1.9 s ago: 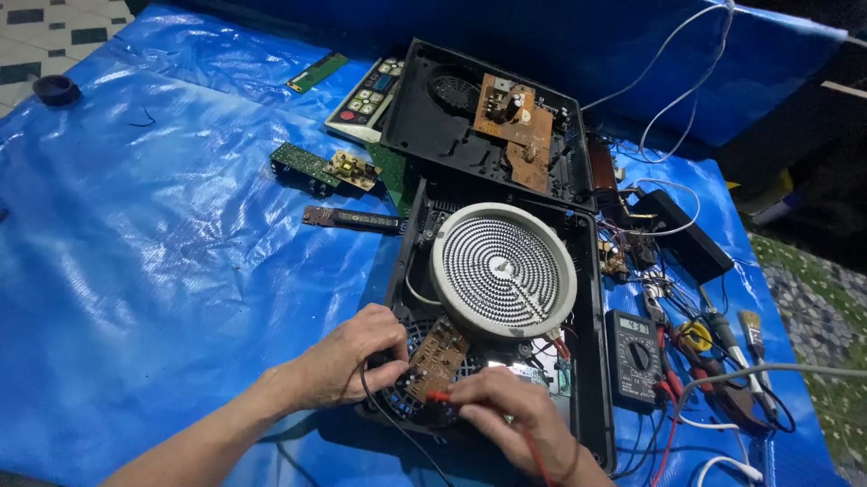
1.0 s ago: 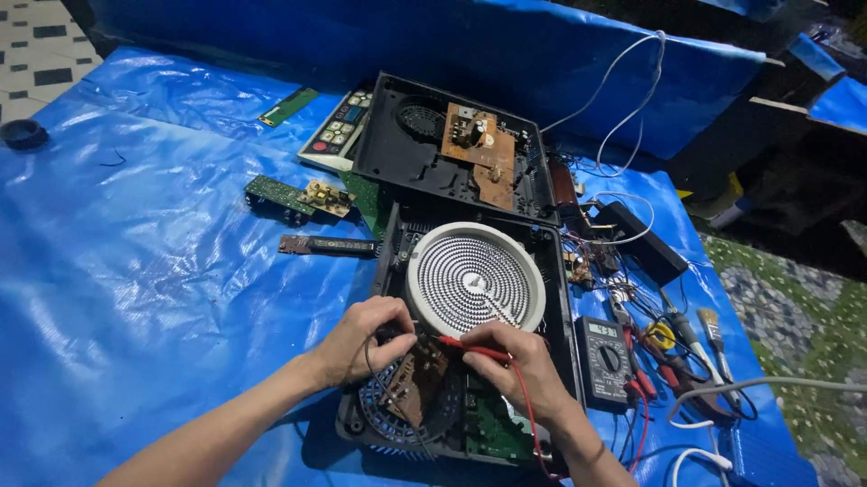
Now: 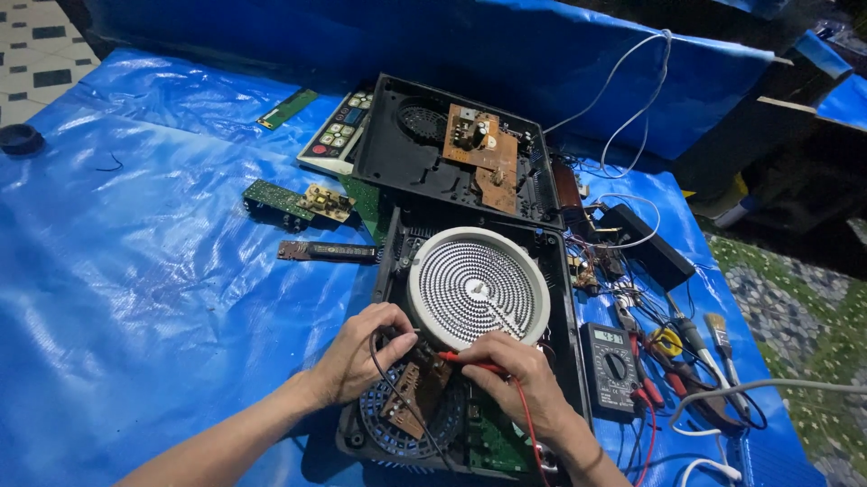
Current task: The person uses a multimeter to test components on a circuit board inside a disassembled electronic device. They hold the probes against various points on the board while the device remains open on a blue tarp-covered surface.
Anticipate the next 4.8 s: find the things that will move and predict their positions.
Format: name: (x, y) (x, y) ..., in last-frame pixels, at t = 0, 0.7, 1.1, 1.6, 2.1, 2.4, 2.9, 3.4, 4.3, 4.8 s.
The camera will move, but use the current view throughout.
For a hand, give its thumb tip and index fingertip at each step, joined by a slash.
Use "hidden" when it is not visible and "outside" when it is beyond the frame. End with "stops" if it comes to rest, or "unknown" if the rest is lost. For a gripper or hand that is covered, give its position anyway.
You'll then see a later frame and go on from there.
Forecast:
left hand: (414, 337)/(409, 342) (418, 346)/(410, 349) (419, 347)/(410, 351) (421, 354)/(411, 355) stops

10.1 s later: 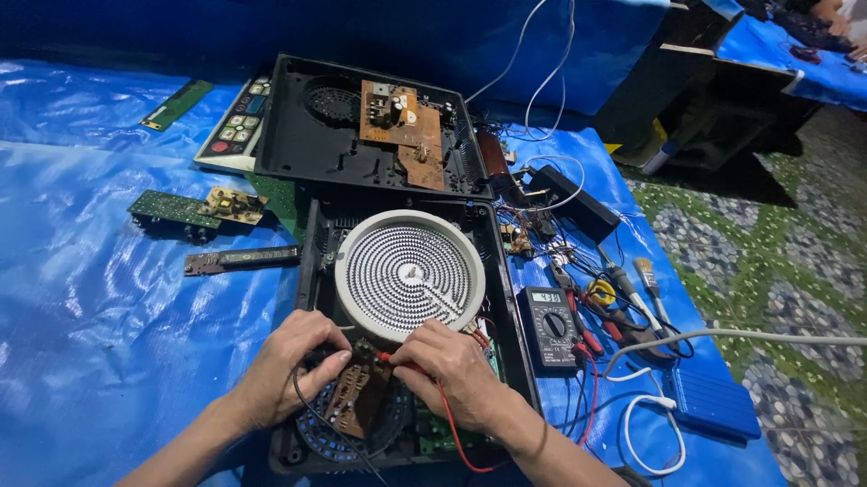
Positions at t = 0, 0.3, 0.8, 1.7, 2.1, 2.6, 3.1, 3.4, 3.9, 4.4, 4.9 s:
left hand: (348, 355)/(345, 357) (347, 351)/(342, 358) (341, 349)/(336, 357) (345, 355)/(341, 361) (345, 354)/(340, 361) (346, 355)/(342, 362) (347, 354)/(341, 360) (348, 355)/(342, 360) (337, 345)/(334, 351) stops

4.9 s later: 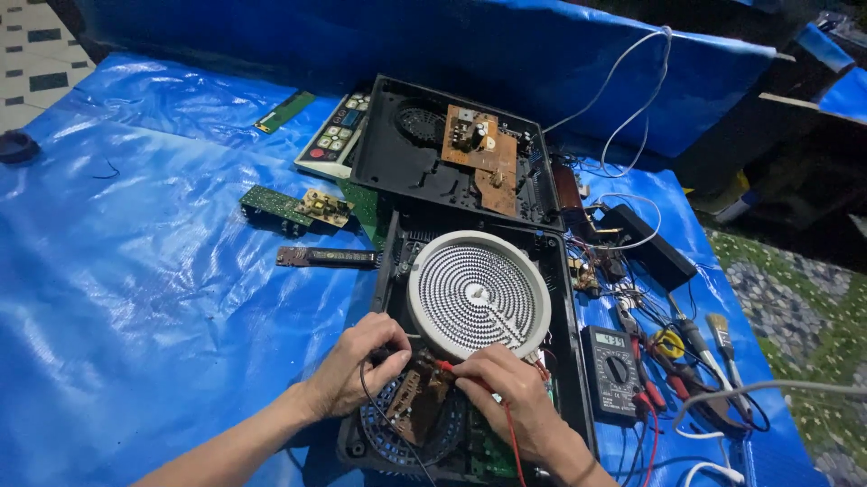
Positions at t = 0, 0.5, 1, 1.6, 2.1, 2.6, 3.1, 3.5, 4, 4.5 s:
red multimeter probe: (457, 369) (454, 367) (455, 364) (457, 365) (456, 365) (456, 368) (455, 370) (452, 368) (455, 371) (504, 327)
black multimeter probe: (381, 353) (388, 350) (387, 349) (389, 349) (389, 351) (389, 353) (388, 352) (386, 351) (386, 349) (383, 302)
left hand: (408, 354)/(404, 361) (412, 353)/(404, 359) (413, 350)/(407, 357) (416, 346)/(409, 356) (416, 348)/(410, 356) (416, 351)/(408, 359) (417, 350)/(409, 357) (413, 350)/(406, 358) (412, 349)/(406, 357) (406, 302)/(403, 313)
right hand: (459, 382)/(454, 371) (454, 377)/(453, 372) (456, 375)/(454, 368) (458, 374)/(458, 370) (456, 372)/(454, 368) (456, 376)/(455, 372) (452, 381)/(452, 372) (452, 381)/(451, 369) (455, 379)/(456, 372) (514, 344)/(499, 330)

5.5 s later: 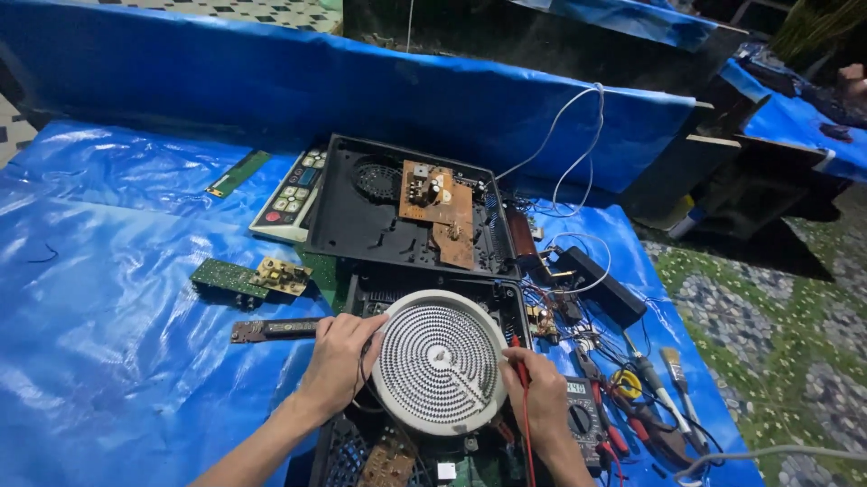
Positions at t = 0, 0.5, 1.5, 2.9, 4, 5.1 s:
red multimeter probe: (519, 357) (520, 357) (520, 356) (426, 462) (417, 460) (418, 476)
black multimeter probe: (363, 341) (357, 343) (327, 319) (337, 457) (347, 454) (346, 458)
small brown circuit board: (389, 460) (389, 460) (389, 460) (389, 483) (380, 470) (386, 477)
left hand: (381, 337)/(386, 317) (375, 336)/(382, 321) (353, 315)/(360, 313) (371, 451)/(370, 455) (383, 444)/(376, 456) (382, 453)/(373, 463)
right hand: (501, 366)/(503, 352) (502, 367)/(505, 353) (507, 367)/(508, 351) (432, 470)/(427, 464) (419, 472)/(412, 462) outside/(413, 483)

